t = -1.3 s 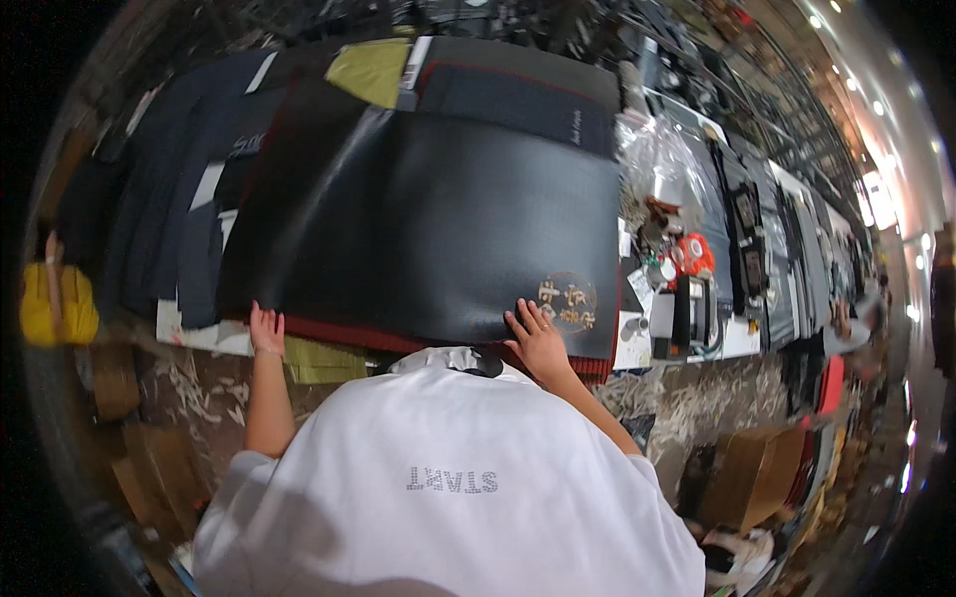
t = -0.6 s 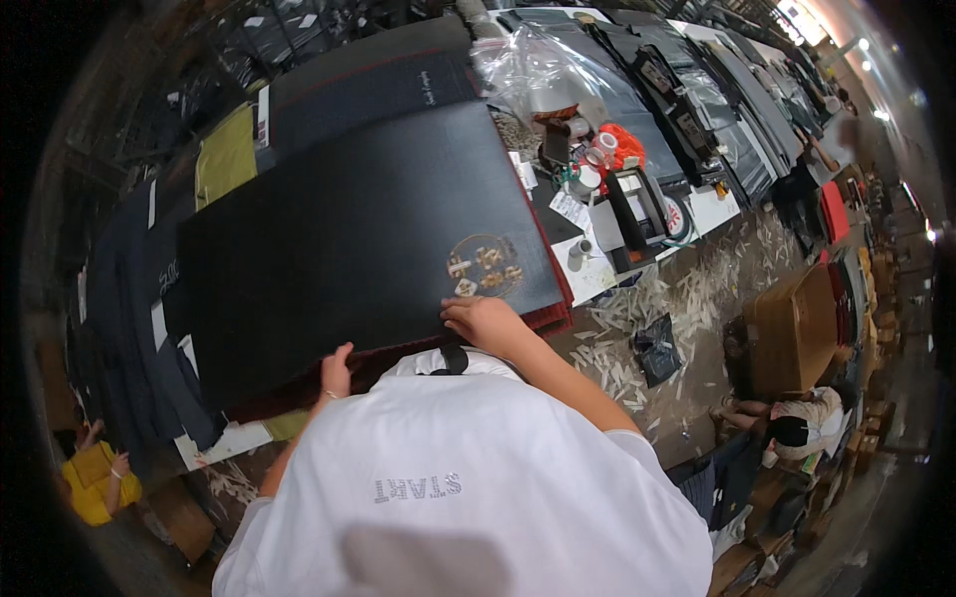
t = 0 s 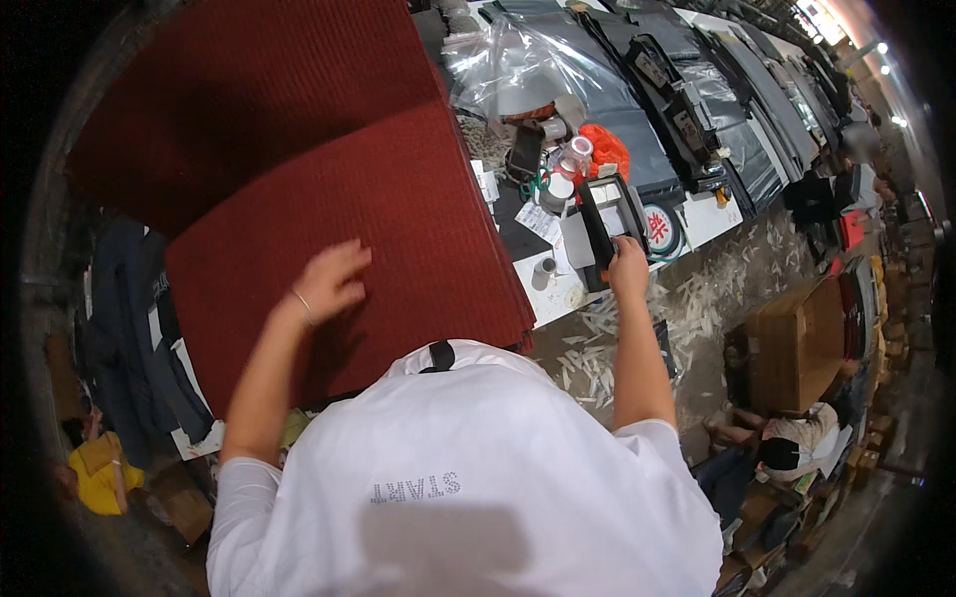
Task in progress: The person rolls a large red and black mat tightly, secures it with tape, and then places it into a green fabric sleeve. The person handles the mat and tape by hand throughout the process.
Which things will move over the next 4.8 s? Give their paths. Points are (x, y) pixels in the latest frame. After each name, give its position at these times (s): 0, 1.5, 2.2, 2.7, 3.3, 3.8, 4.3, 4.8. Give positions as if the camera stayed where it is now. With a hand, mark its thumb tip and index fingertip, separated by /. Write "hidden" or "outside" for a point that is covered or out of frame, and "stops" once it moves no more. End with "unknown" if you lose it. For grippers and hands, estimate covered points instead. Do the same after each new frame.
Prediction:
red ribbed mat with black backing and gold emblem: (321, 187) (329, 239) (238, 253) (271, 249) (282, 248) (279, 250) (285, 253) (281, 242)
left hand: (358, 294)/(366, 256) (333, 367)/(330, 359) (249, 326)/(255, 305) (277, 382)/(268, 360) (258, 351)/(254, 347) (238, 347)/(232, 348) (260, 377)/(249, 343) (250, 357)/(249, 329)
right hand: (619, 249)/(614, 238) (616, 232)/(617, 227) (366, 269)/(369, 257) (408, 337)/(395, 310) (392, 294)/(404, 284) (392, 285)/(402, 271) (391, 282)/(400, 269) (381, 312)/(393, 286)

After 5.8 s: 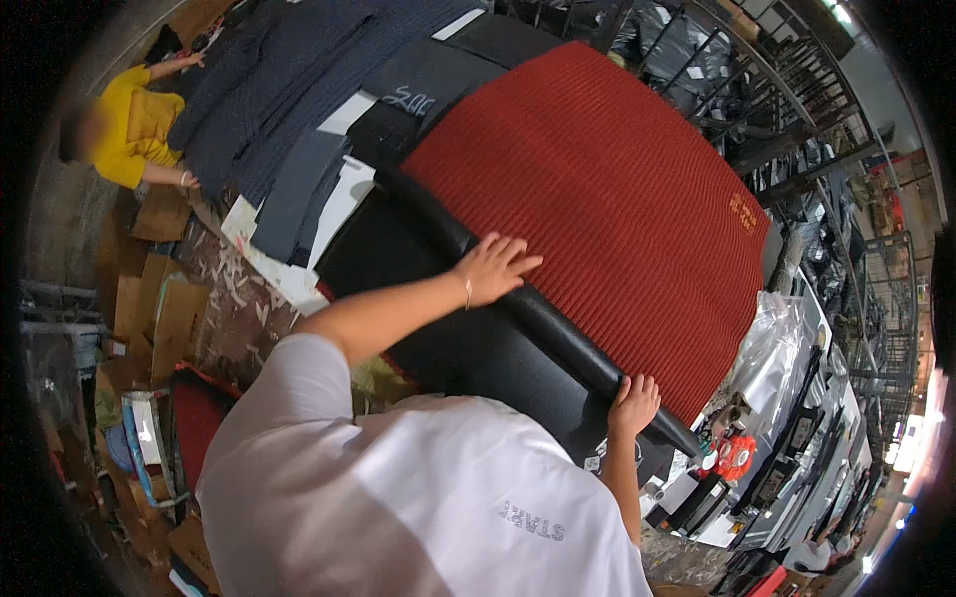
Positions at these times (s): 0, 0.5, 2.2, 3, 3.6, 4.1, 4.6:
red ribbed mat with black backing and gold emblem: (583, 239) (592, 217) (596, 270) (617, 231) (645, 256) (585, 357) (612, 329)
left hand: (523, 283)/(538, 259) (572, 262)/(568, 242) (514, 372)/(539, 329) (596, 300)/(608, 272) (633, 234)/(616, 220) (491, 374)/(523, 347) (580, 325)/(570, 303)
right hand: (625, 376)/(639, 377) (649, 336)/(658, 341) (569, 406)/(581, 382) (652, 287)/(667, 288) (643, 280)/(656, 260) (531, 413)/(554, 384) (579, 371)/(603, 342)

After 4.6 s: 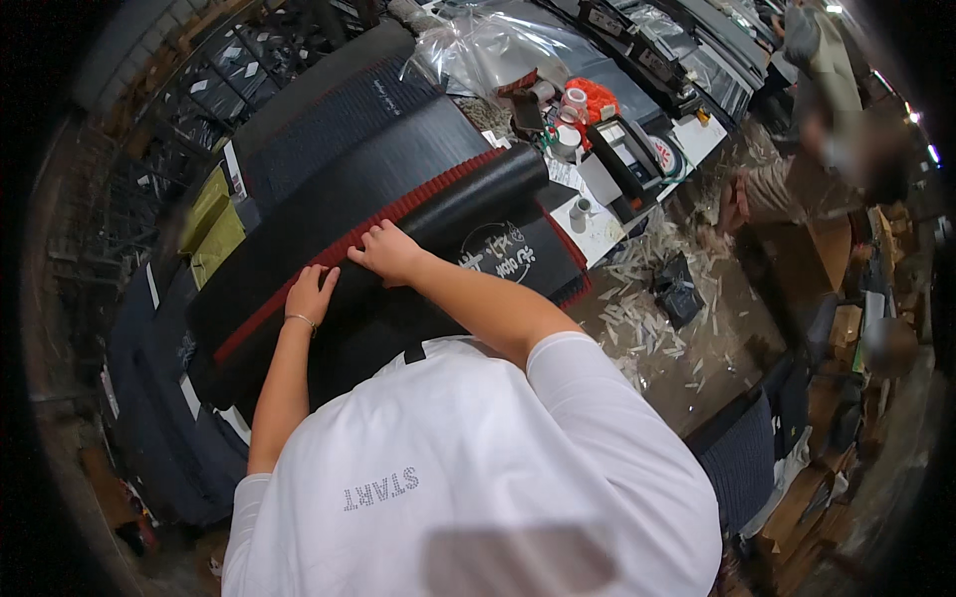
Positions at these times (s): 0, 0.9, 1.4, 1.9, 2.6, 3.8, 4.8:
red ribbed mat with black backing and gold emblem: (351, 239) (389, 268) (398, 257) (397, 257) (399, 253) (390, 266) (388, 261)
left hand: (335, 271)/(325, 273) (366, 326)/(355, 321) (363, 323)/(352, 320) (360, 328)/(351, 321) (357, 324)/(350, 320) (357, 327)/(349, 319) (362, 323)/(356, 324)
right hand: (386, 278)/(357, 251) (589, 159)/(589, 149) (622, 198)/(621, 194) (594, 222)/(594, 194) (608, 261)/(606, 260) (751, 224)/(736, 245) (547, 112)/(547, 106)

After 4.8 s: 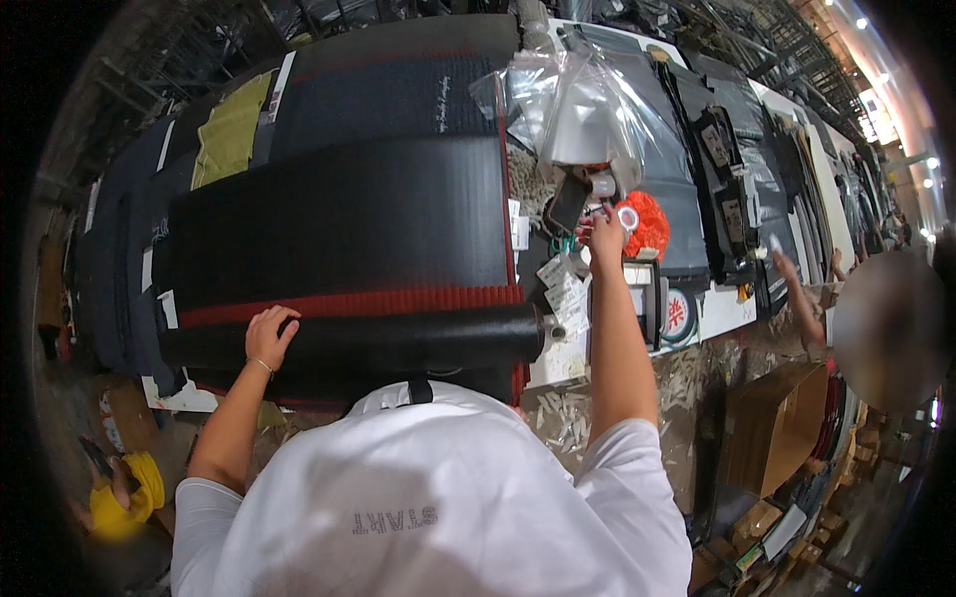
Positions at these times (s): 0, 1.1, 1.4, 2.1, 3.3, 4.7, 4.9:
red ribbed mat with black backing and gold emblem: (351, 276) (331, 274) (305, 285) (261, 302) (276, 289) (287, 193) (288, 202)
roll of clear tape: (595, 239) (549, 217) (348, 289) (303, 324) (309, 326) (332, 265) (353, 322)
left hand: (297, 323)/(294, 318) (300, 321)/(297, 315) (305, 315)/(305, 308) (285, 311)/(281, 309) (270, 291)/(265, 282) (311, 220)/(303, 163) (308, 233)/(305, 192)
right hand: (595, 212)/(601, 203) (543, 226)/(548, 213) (339, 314)/(340, 287) (303, 339)/(306, 327) (294, 324)/(308, 323) (324, 259)/(328, 264) (341, 328)/(350, 325)

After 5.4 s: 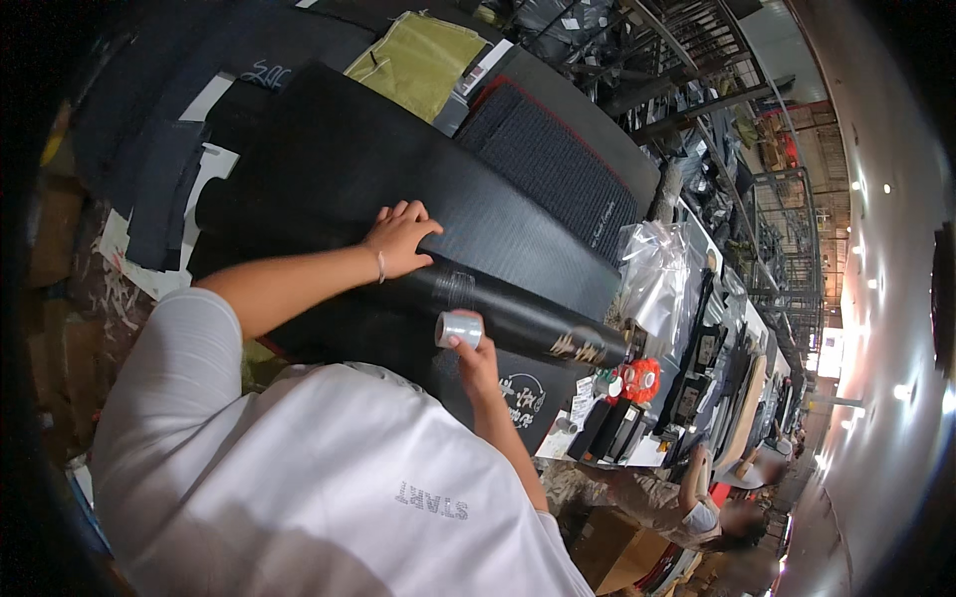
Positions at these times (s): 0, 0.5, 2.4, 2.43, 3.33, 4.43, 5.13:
red ribbed mat with black backing and gold emblem: (418, 261) (430, 184) (327, 249) (323, 237) (191, 194) (191, 203) (191, 203)
red ribbed mat with black backing and pale emblem: (403, 343) (403, 343) (403, 343) (403, 343) (403, 343) (518, 345) (494, 286)
roll of clear tape: (459, 330) (463, 294) (499, 428) (495, 428) hidden (544, 440) (544, 440)
left hand: (427, 263)/(437, 230) (448, 228)/(472, 167) (343, 259)/(378, 203) (325, 250)/(355, 190) (243, 247)/(226, 211) (450, 62)/(449, 67) (335, 387)/(384, 345)
right hand: (451, 335)/(454, 317) (456, 300)/(450, 294) (483, 411)/(497, 420) (480, 413)/(493, 422) (535, 440)/(536, 447) (602, 455)/(602, 450) (604, 453)/(603, 453)

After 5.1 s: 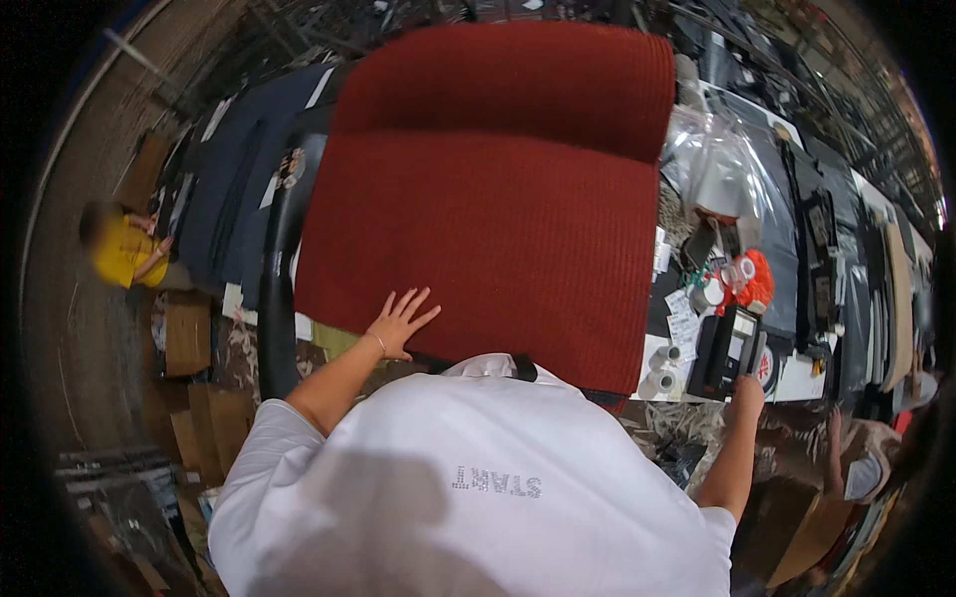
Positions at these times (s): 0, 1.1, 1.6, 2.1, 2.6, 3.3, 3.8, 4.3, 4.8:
red ribbed mat with black backing and pale emblem: (485, 209) (453, 183) (454, 200) (460, 213) (462, 203) (464, 209) (472, 194) stops
small glossy gray label card: (757, 355) (487, 182) stops
left hand: (410, 358)/(439, 307) (351, 252)/(356, 241) (354, 315)/(362, 292) (358, 297)/(356, 290) (350, 287)/(344, 283) (356, 299)/(368, 274) (368, 299)/(368, 271) (368, 284)/(368, 268) (373, 265)/(382, 233)
right hand: (739, 386)/(738, 386) (538, 325)/(535, 302) (517, 342)/(519, 316) (529, 336)/(539, 328) (535, 314)/(551, 318) (534, 298)/(550, 295) (586, 313)/(598, 314) (592, 302)/(602, 304) (533, 277)/(552, 276)

